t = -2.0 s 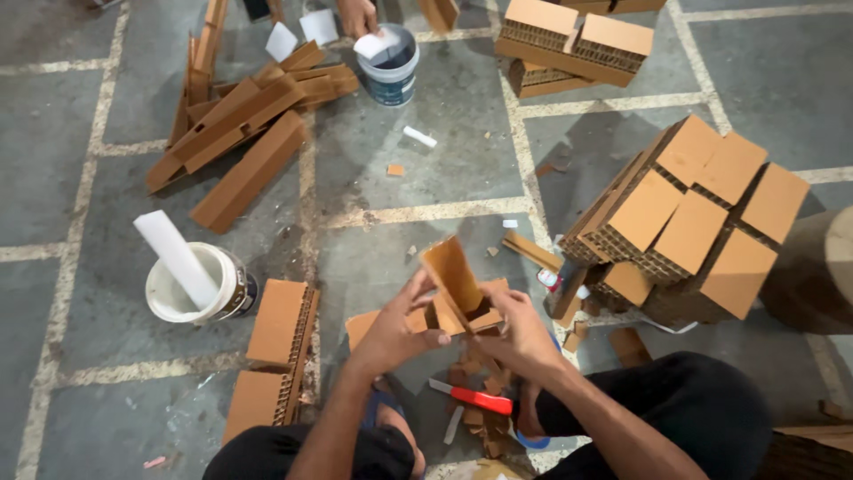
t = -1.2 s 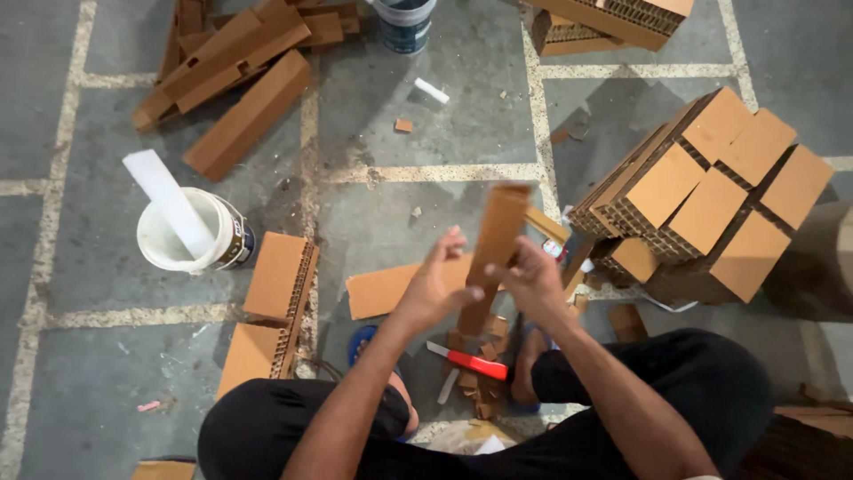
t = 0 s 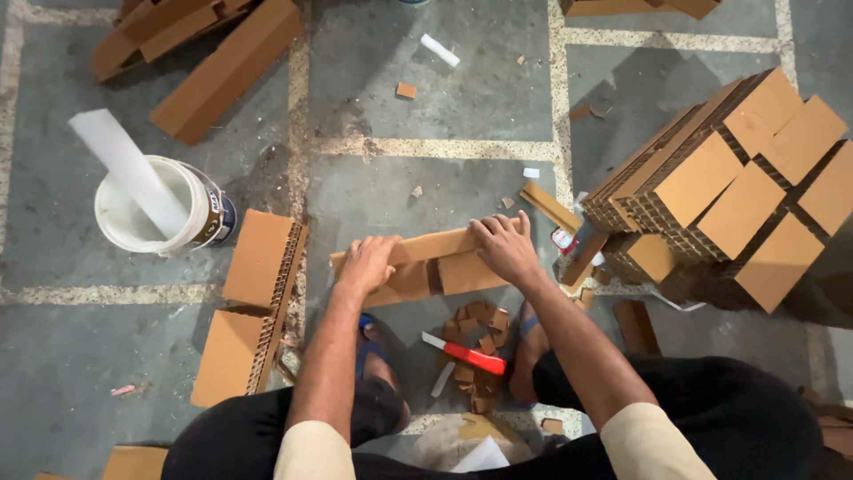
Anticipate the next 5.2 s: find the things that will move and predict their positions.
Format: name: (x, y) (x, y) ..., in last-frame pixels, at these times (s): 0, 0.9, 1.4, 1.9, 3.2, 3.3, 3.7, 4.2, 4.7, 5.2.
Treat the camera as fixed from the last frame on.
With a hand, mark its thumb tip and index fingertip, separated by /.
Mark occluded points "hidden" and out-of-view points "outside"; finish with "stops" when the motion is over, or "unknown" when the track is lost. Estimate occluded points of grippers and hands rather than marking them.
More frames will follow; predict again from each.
left hand: (393, 269)/(398, 237) (392, 299)/(403, 251) (398, 287)/(387, 244) (336, 255)/(334, 256) (421, 277)/(402, 229) (429, 298)/(426, 240) (415, 279)/(429, 248) (418, 275)/(434, 242) (417, 279)/(418, 246) (416, 283)/(429, 248)
right hand: (480, 255)/(475, 224) (466, 289)/(457, 243) (475, 285)/(479, 240) (507, 238)/(529, 221) (469, 267)/(481, 222) (455, 289)/(456, 230) (457, 282)/(449, 239) (449, 289)/(447, 251) (406, 235)/(412, 208) (478, 229)/(489, 208)

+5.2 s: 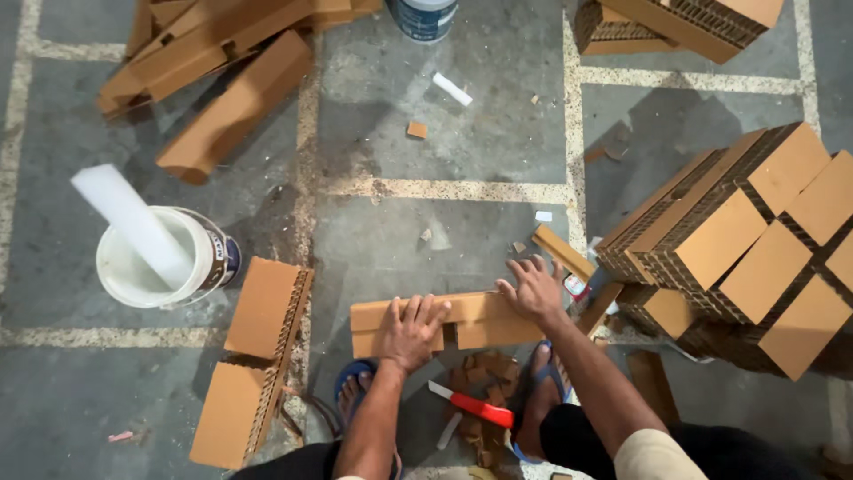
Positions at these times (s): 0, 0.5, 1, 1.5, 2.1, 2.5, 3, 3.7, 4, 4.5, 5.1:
notched honeycomb cardboard block: (450, 331) (445, 322) (450, 331) (450, 319) (452, 331) (457, 329) (451, 316) (450, 317) (451, 316) (450, 323) (455, 313)
left hand: (432, 339)/(447, 303) (435, 329)/(440, 303) (437, 339)/(449, 300) (431, 326)/(449, 293) (472, 285)/(448, 277) (442, 281)/(419, 266) (389, 273)/(372, 267) (439, 336)/(449, 291) (441, 315)/(451, 286) (443, 318)/(449, 283) (443, 320)/(454, 291)
right hand: (499, 283)/(509, 260) (422, 306)/(429, 265) (492, 300)/(501, 260) (487, 337)/(472, 288) (483, 338)/(467, 308) (493, 341)/(467, 305) (486, 338)/(462, 294) (483, 341)/(462, 299) (479, 338)/(471, 288) (446, 278)/(453, 257) (515, 277)/(526, 256)

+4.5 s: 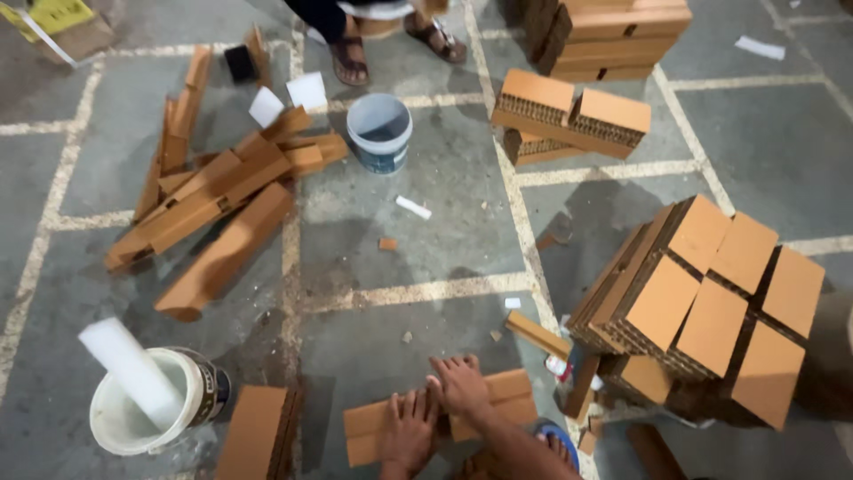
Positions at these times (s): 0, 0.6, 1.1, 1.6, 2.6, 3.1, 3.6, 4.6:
folded cardboard edge strip: (437, 401) (441, 387) (444, 396) (437, 392) (446, 404) (458, 444) (449, 439) (453, 433)
notched honeycomb cardboard block: (440, 421) (444, 409) (446, 416) (439, 412) (444, 396) (455, 433) (447, 426) (450, 422)
left hand: (433, 417)/(432, 378) (433, 419)/(438, 386) (434, 420)/(434, 387) (430, 417)/(432, 386) (343, 410)/(348, 414) (403, 419)/(386, 402) (439, 407)/(426, 401) (376, 413)/(364, 405)
right hand: (430, 374)/(433, 353) (493, 362)/(500, 341) (430, 369)/(435, 355) (468, 362)/(474, 348) (537, 349)/(530, 340) (498, 394)/(508, 370) (448, 406)/(452, 395) (504, 383)/(512, 359)

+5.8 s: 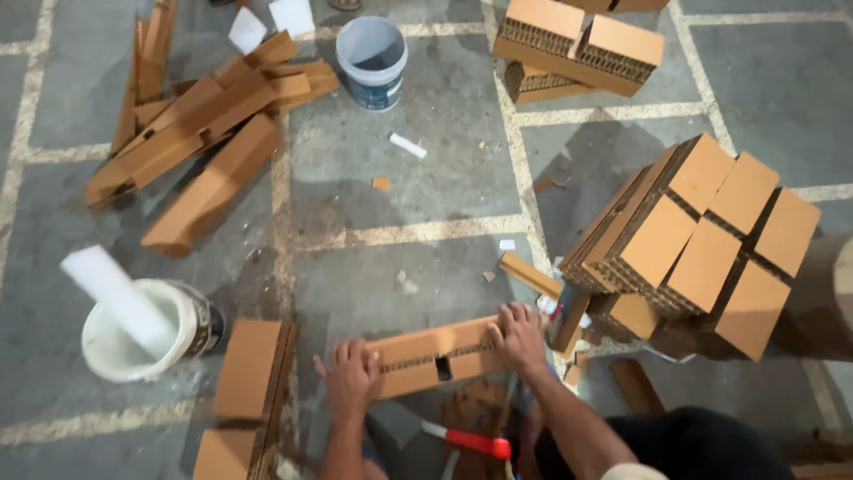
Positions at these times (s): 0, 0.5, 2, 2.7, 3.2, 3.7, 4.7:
folded cardboard edge strip: (441, 369) (440, 355) (446, 358) (444, 363) (446, 368) (444, 367) (431, 327)
notched honeycomb cardboard block: (439, 359) (437, 345) (444, 347) (444, 352) (445, 357) (442, 357) (434, 340)
left hand: (374, 351)/(362, 341) (377, 338)/(363, 331) (383, 339)/(370, 334) (443, 336)/(433, 320) (373, 344)/(368, 343) (356, 338)/(357, 345) (323, 327)/(342, 326)
right hand: (490, 322)/(501, 303) (483, 313)/(495, 293) (493, 319)/(503, 299) (444, 333)/(450, 315) (497, 325)/(504, 311) (503, 311)/(506, 313) (525, 275)/(514, 275)

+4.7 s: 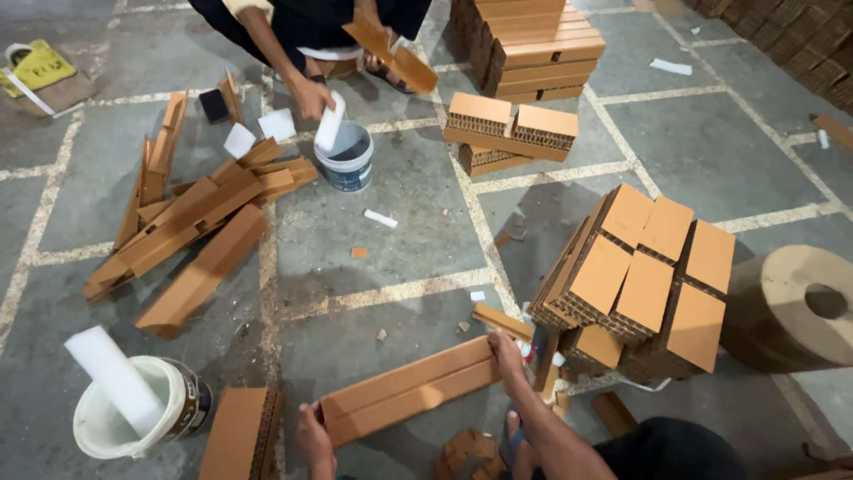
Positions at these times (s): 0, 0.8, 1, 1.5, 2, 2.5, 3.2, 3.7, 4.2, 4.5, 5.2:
folded cardboard edge strip: (411, 380) (405, 369) (413, 383) (406, 326) (407, 350) (410, 371) stops
notched honeycomb cardboard block: (413, 392) (410, 390) (414, 387) (408, 341) (409, 365) (413, 387) stops
left hand: (303, 390)/(322, 389) (319, 393)/(314, 409) (291, 391)/(309, 402) (328, 369)/(309, 366) (329, 377)/(314, 381) (302, 340)/(284, 341) (381, 387)/(369, 393) (373, 380)/(363, 399) (375, 383)/(372, 387) (372, 388)/(380, 365) (382, 406)/(379, 400)
right hand: (493, 317)/(485, 320) (477, 337)/(483, 338) (497, 325)/(490, 338) (480, 328)/(486, 323) (472, 336)/(490, 336) (465, 342)/(462, 302) (454, 448)/(434, 394) (451, 451)/(429, 395) (454, 453)/(436, 397) stops

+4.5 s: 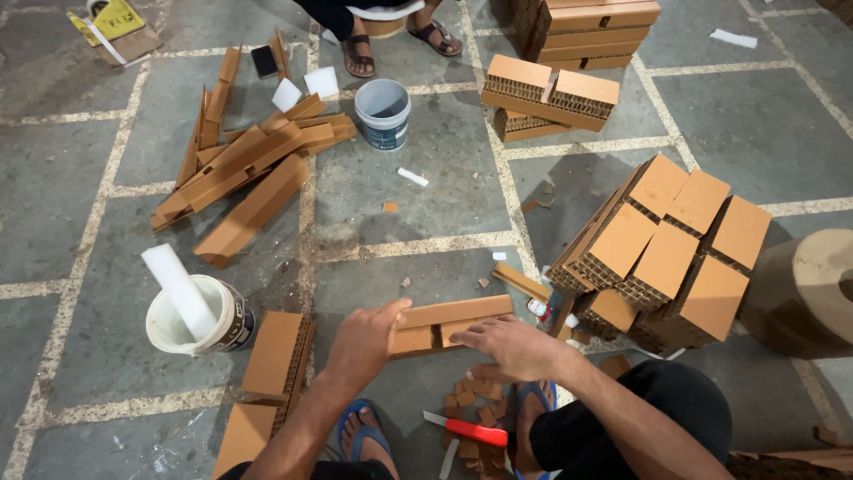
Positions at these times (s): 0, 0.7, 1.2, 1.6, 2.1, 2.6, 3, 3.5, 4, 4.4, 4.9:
left hand: (398, 318)/(407, 299) (407, 334)/(404, 330) (438, 362)/(446, 351) (447, 359)/(454, 352) (454, 360)/(471, 328) (424, 391)/(431, 334) (420, 392)/(423, 343) stops
right hand: (469, 378)/(456, 335) (468, 381)/(454, 337) (454, 356)/(432, 326) (455, 348)/(446, 327) (471, 329)/(486, 331) (476, 319)/(472, 311) (469, 330)/(484, 333) (479, 320)/(462, 292) (473, 333)/(459, 304) (471, 338)/(456, 313) (470, 338)/(458, 314)

